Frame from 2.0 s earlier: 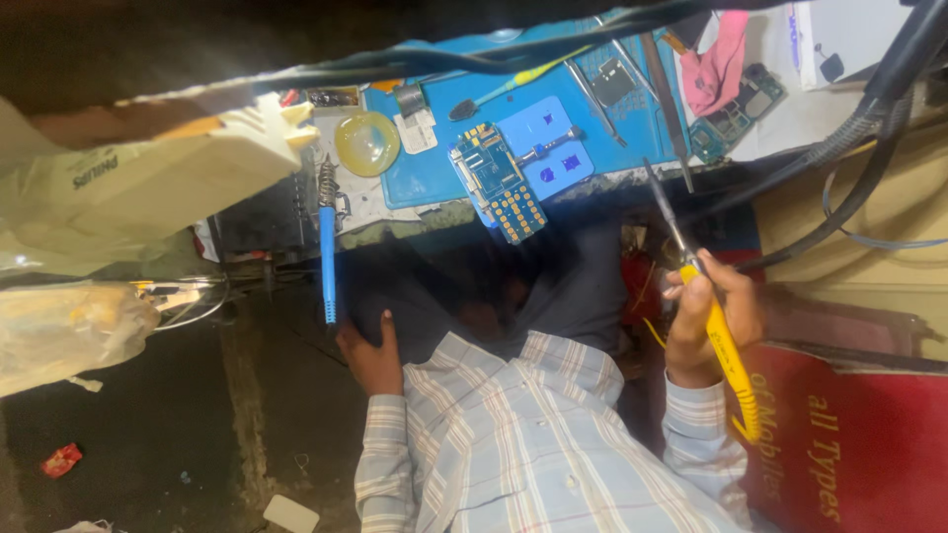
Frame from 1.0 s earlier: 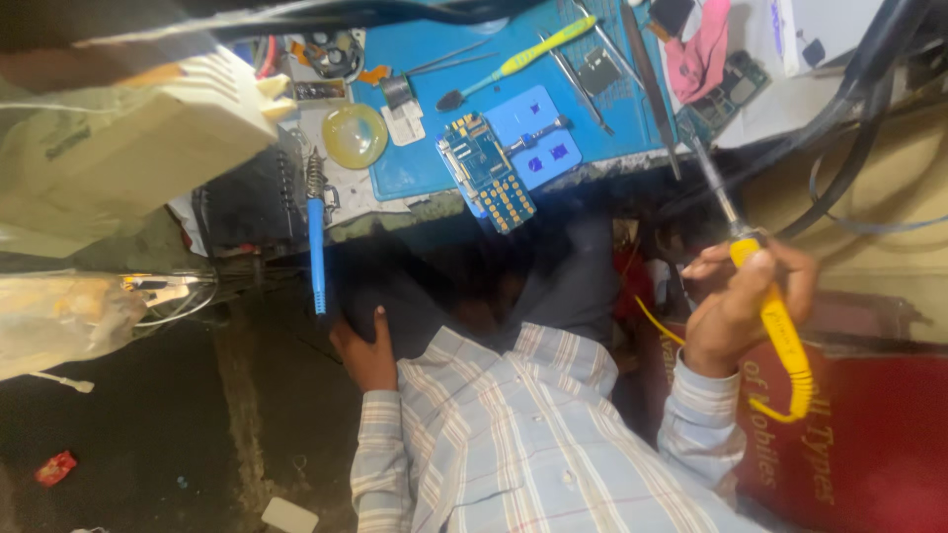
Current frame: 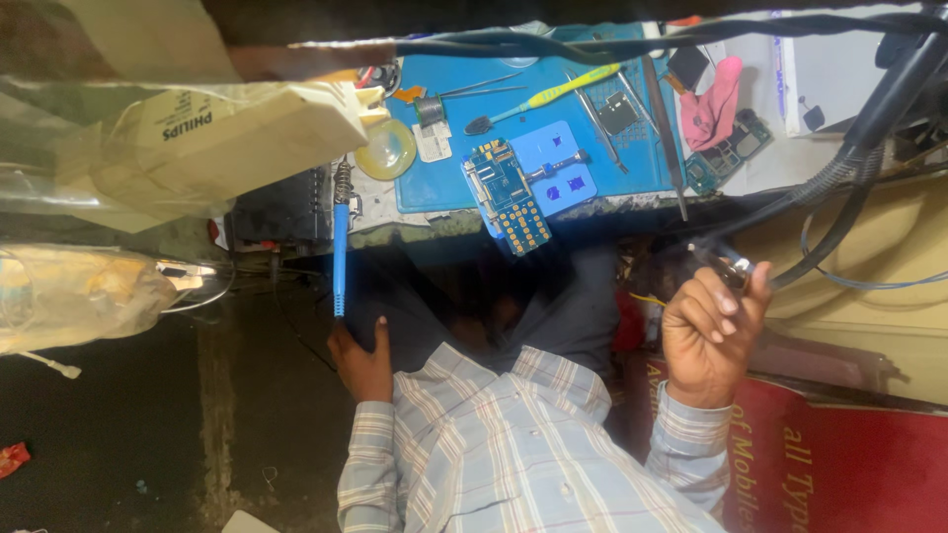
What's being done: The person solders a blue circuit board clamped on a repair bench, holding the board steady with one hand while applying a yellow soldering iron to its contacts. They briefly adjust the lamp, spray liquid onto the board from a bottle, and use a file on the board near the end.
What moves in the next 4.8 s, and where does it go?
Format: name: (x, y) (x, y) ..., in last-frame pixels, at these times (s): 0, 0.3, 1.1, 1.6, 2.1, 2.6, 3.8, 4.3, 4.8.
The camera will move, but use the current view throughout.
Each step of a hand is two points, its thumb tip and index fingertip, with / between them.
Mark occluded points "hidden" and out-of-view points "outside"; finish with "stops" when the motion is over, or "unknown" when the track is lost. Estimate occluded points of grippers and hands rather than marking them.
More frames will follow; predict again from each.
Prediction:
yellow soldering iron: (735, 268) (733, 307) (612, 303) (613, 291) (612, 297) (617, 294) (603, 268) (598, 263) (602, 270)
right hand: (773, 267)/(736, 289) (753, 304)/(722, 276) (576, 273)/(592, 256) (575, 271)/(592, 254) (571, 271)/(588, 254) (574, 267)/(589, 247) (566, 246)/(578, 226) stops

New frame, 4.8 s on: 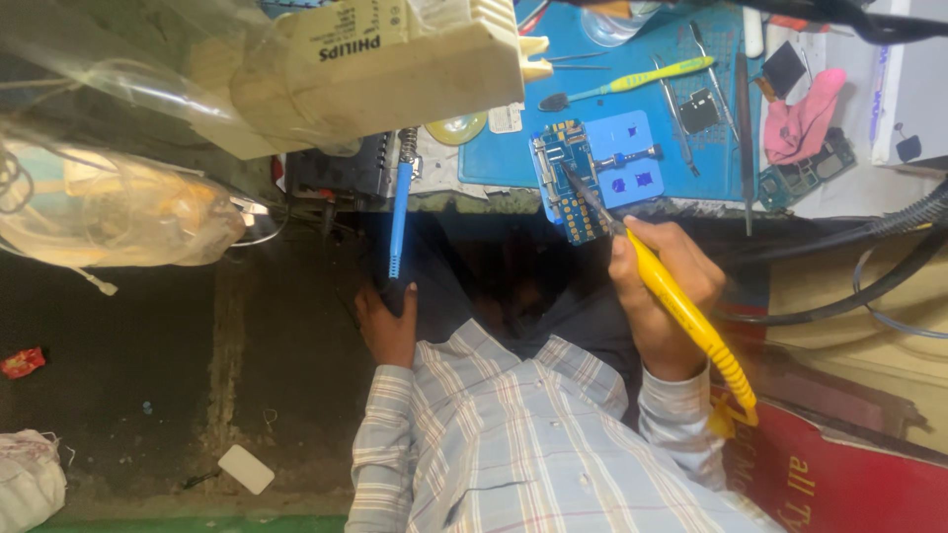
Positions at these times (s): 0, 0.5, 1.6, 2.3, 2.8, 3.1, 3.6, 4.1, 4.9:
yellow soldering iron: (652, 272) (650, 274) (642, 274) (635, 280) (639, 270) (635, 278) (635, 278) (626, 281) (626, 295)
right hand: (617, 237)/(629, 220) (613, 238)/(625, 221) (603, 243)/(618, 223) (598, 245)/(613, 225) (604, 241)/(616, 221) (600, 248)/(615, 227) (599, 250)/(612, 228) (592, 257)/(608, 233) (593, 259)/(608, 238)

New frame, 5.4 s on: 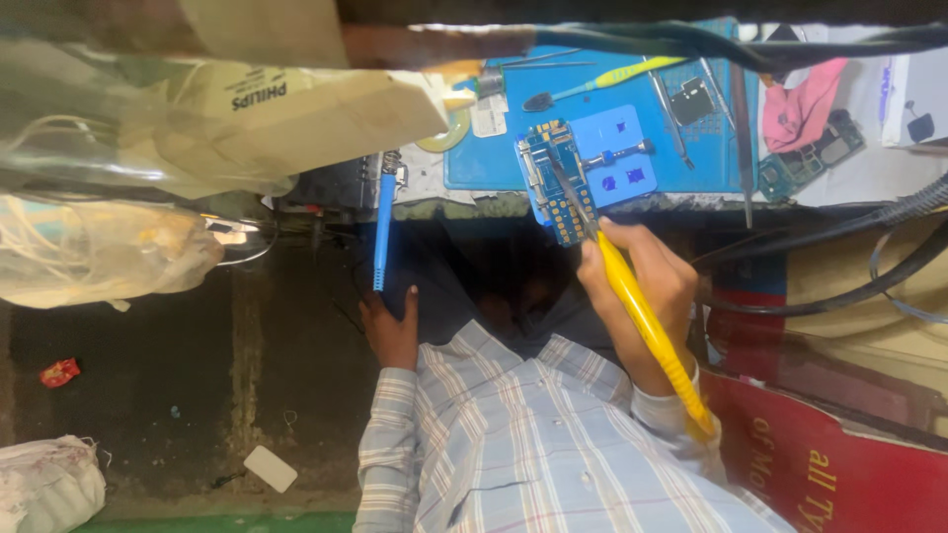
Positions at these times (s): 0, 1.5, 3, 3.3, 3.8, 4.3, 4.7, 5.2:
yellow soldering iron: (619, 277) (543, 271) (429, 260) (424, 249) (425, 242) (482, 284) (513, 280) (538, 293)
left hand: (416, 276)/(370, 271) (554, 288)/(553, 289) (460, 286)/(464, 261) (451, 274)/(454, 252) (449, 269)/(458, 251) (510, 312)/(507, 287) (529, 307)/(536, 290) (550, 320)/(555, 311)
right hand: (584, 252)/(604, 231) (567, 421)/(545, 378) (645, 331)/(642, 316) (604, 348)/(600, 333) (601, 336)/(594, 341) (605, 288)/(600, 292) (711, 285)/(712, 279) outside

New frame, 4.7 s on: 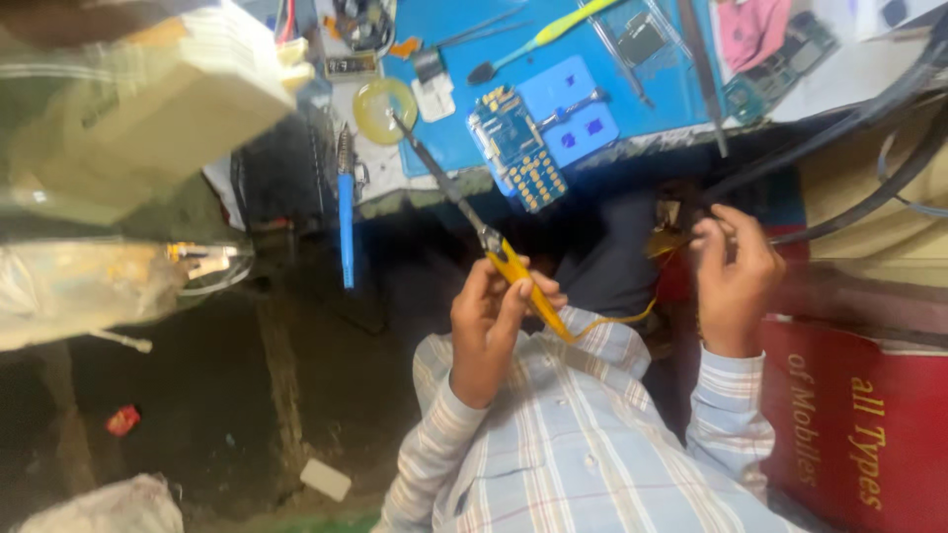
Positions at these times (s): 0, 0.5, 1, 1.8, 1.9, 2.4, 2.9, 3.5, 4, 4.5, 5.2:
yellow soldering iron: (504, 258) (535, 266) (539, 270) (537, 271) (534, 271) (534, 269) (543, 270) (536, 267) (533, 264) (544, 258) (628, 260)
clear plastic spray bottle: hidden hidden hidden (675, 321) (672, 325) (635, 258) (649, 197) (643, 192) (592, 108) outside outside
left hand: (523, 281)/(528, 263) (551, 290)/(555, 281) (552, 293)/(557, 282) (549, 295)/(554, 287) (547, 295)/(553, 289) (547, 293)/(553, 287) (553, 291)/(560, 285) (549, 287)/(554, 282) (546, 285)/(551, 279) (557, 280)/(563, 273) (647, 282)/(650, 269)
right hand: (712, 225)/(713, 219) outside unknown

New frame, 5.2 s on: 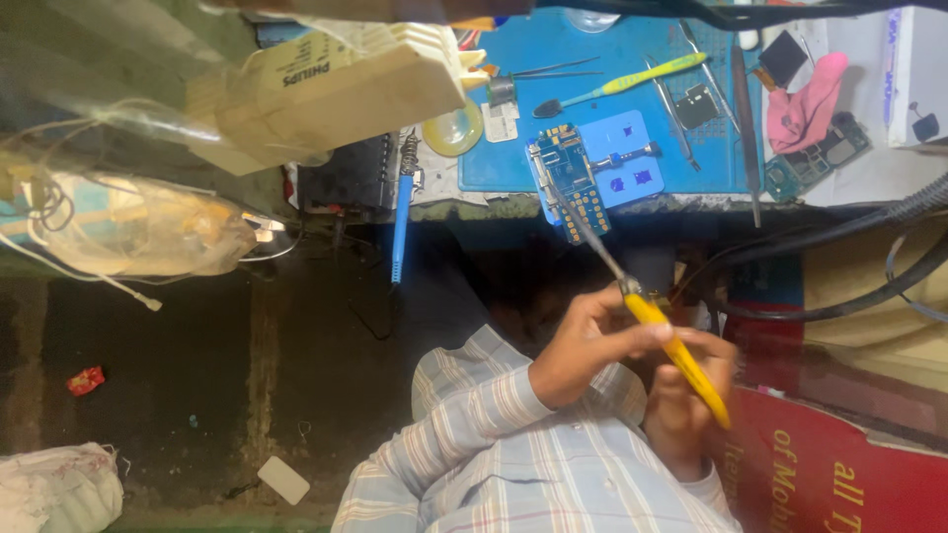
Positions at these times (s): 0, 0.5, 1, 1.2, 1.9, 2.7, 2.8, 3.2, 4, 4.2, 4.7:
yellow soldering iron: (643, 308) (636, 272) (640, 270) (630, 273) (631, 268) (635, 264) (631, 264) (632, 266) (642, 265) (642, 262) (638, 269)
left hand: (661, 332)/(664, 320) (556, 277)/(549, 283) (514, 277)/(516, 276) (503, 276)/(507, 274) (494, 274)/(501, 272) (484, 273)/(492, 270) (483, 273)/(491, 270) (484, 276)/(491, 274) (478, 273)/(484, 271) stops
right hand: (659, 373)/(667, 332) (642, 300)/(654, 275) (644, 297)/(658, 270) (639, 294)/(652, 269) (628, 292)/(645, 268) (628, 286)/(645, 258) (626, 286)/(642, 258) (627, 291)/(641, 261) (633, 283)/(649, 255) (638, 283)/(650, 256) (629, 287)/(644, 257)

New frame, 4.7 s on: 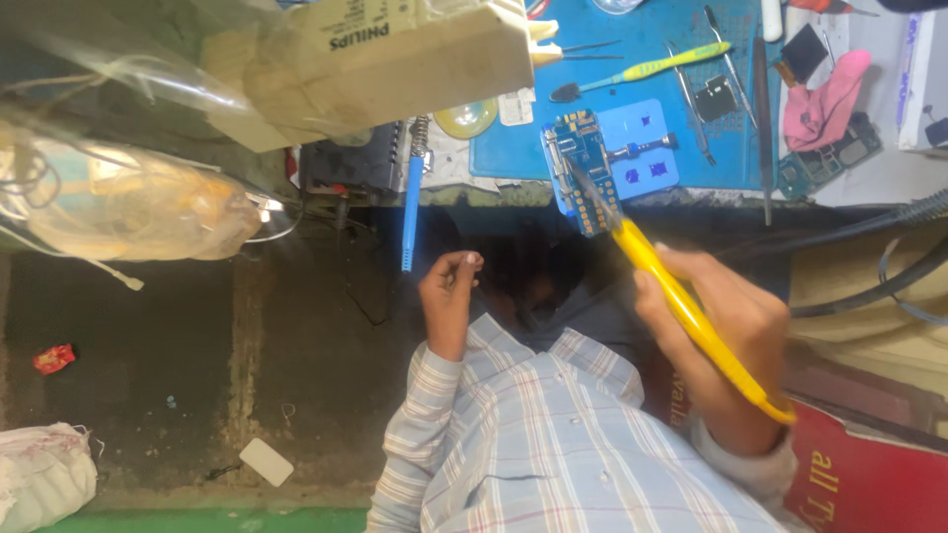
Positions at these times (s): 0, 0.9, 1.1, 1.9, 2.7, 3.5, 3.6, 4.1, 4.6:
left hand: (472, 259)/(479, 257) (472, 260)/(478, 257) (470, 260)/(476, 257) (560, 260)/(572, 257) (585, 245)/(599, 252) stops
right hand: (639, 281)/(655, 252) (641, 279)/(659, 252) (633, 283)/(649, 255) (667, 289)/(690, 248) (639, 267)/(657, 236) (628, 261)/(643, 234) (634, 260)/(650, 234) (633, 271)/(647, 243) (629, 267)/(642, 240)

